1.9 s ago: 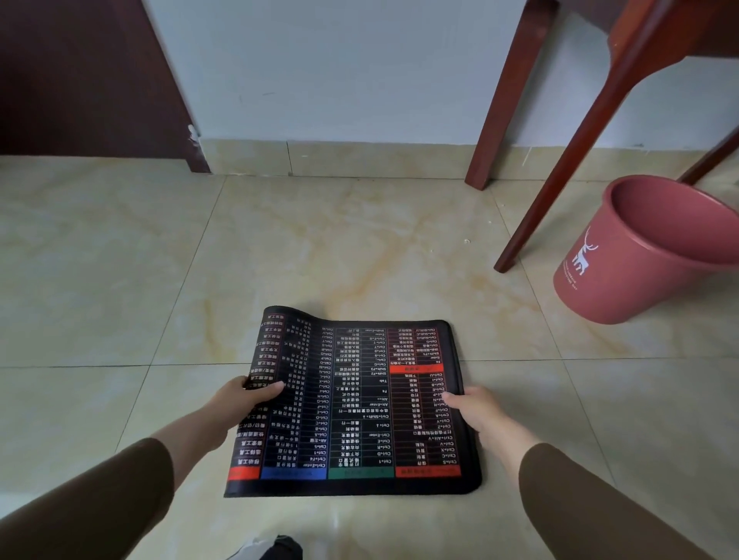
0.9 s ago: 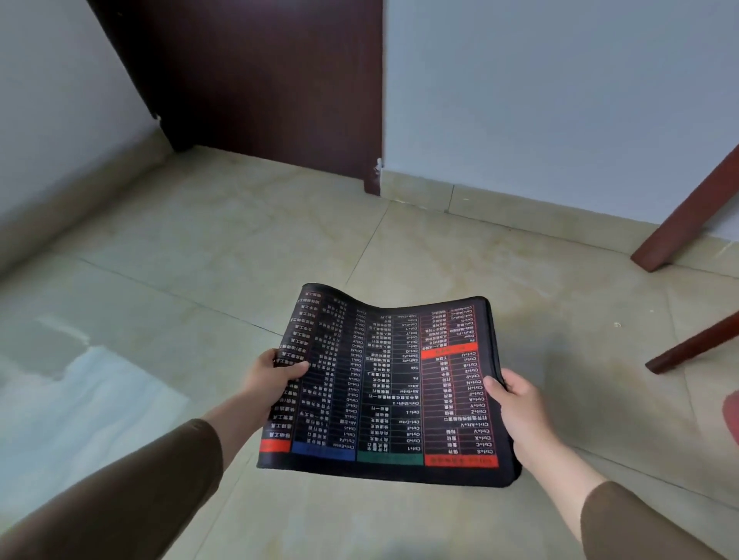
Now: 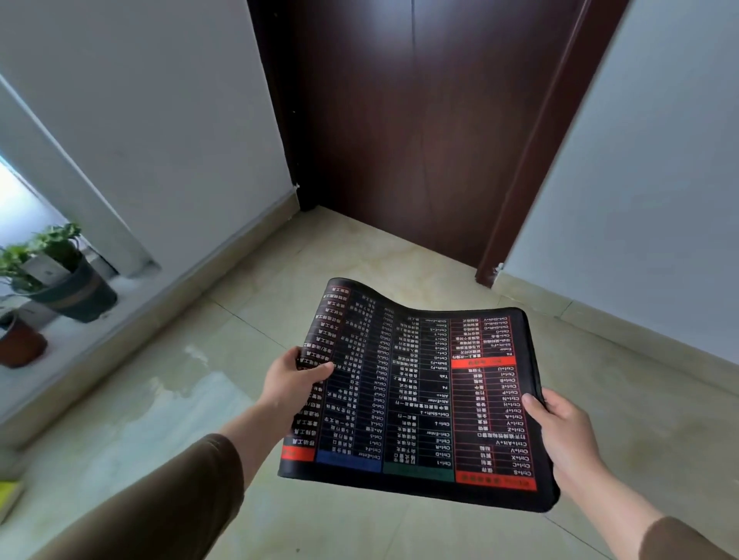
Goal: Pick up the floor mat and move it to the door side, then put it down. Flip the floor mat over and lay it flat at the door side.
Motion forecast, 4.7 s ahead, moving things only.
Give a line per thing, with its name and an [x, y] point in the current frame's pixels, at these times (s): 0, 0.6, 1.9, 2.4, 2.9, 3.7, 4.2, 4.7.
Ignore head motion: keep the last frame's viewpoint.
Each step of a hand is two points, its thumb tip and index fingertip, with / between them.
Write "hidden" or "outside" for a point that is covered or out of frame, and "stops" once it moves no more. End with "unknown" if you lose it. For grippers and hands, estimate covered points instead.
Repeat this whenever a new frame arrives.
black mat with printed side: [418, 397] [363, 292] [354, 215] [379, 233] [389, 270] [397, 287] stops
left hand: [333, 369]/[322, 359] [292, 262]/[284, 256] [316, 182]/[312, 181] [345, 204]/[342, 203] [360, 244]/[357, 243] [371, 261]/[366, 254] [430, 289]/[430, 285] [439, 288]/[439, 292]
right hand: [526, 399]/[513, 397] [450, 292]/[440, 292] [409, 225]/[403, 224] [426, 243]/[421, 241] [430, 282]/[426, 278] [439, 299]/[437, 299] [445, 299]/[440, 298] [438, 295]/[435, 293]

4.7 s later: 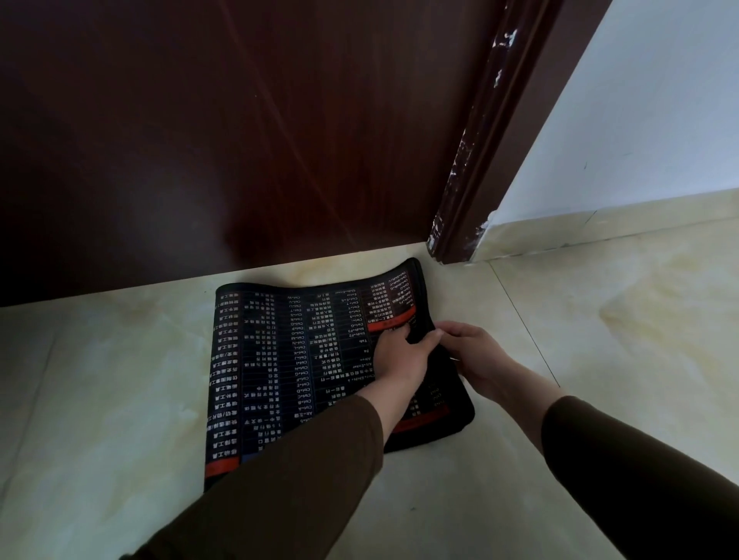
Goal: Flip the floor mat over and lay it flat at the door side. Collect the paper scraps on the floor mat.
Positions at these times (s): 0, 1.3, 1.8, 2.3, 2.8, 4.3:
black mat with printed side: [333, 367] [251, 432] [187, 440] [195, 429] [187, 412] [187, 412]
left hand: [441, 326]/[428, 326] outside outside outside [111, 377]/[111, 347] [259, 355]/[267, 335]
right hand: [434, 336]/[421, 333] [463, 326]/[451, 327] [470, 322]/[460, 322] [464, 327]/[458, 326] [373, 337]/[387, 314] [272, 354]/[267, 338]

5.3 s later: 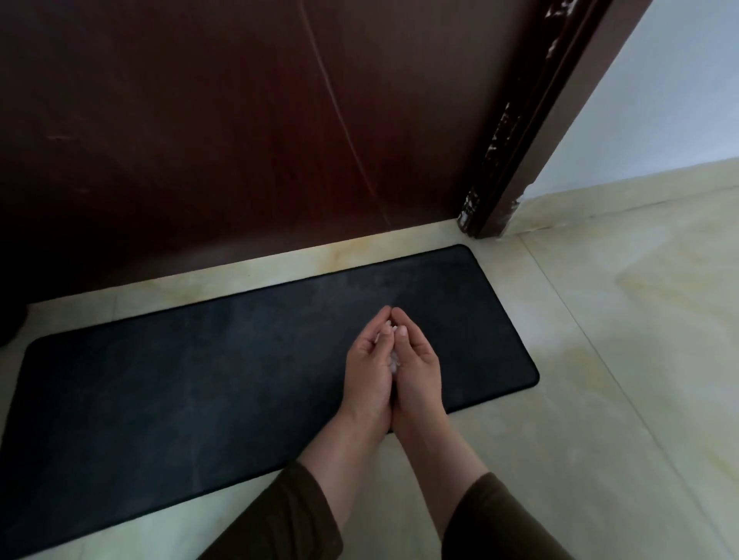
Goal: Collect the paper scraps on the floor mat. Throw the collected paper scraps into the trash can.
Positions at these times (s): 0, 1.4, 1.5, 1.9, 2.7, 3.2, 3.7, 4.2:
white paper scraps: [391, 350] hidden hidden hidden hidden outside outside outside

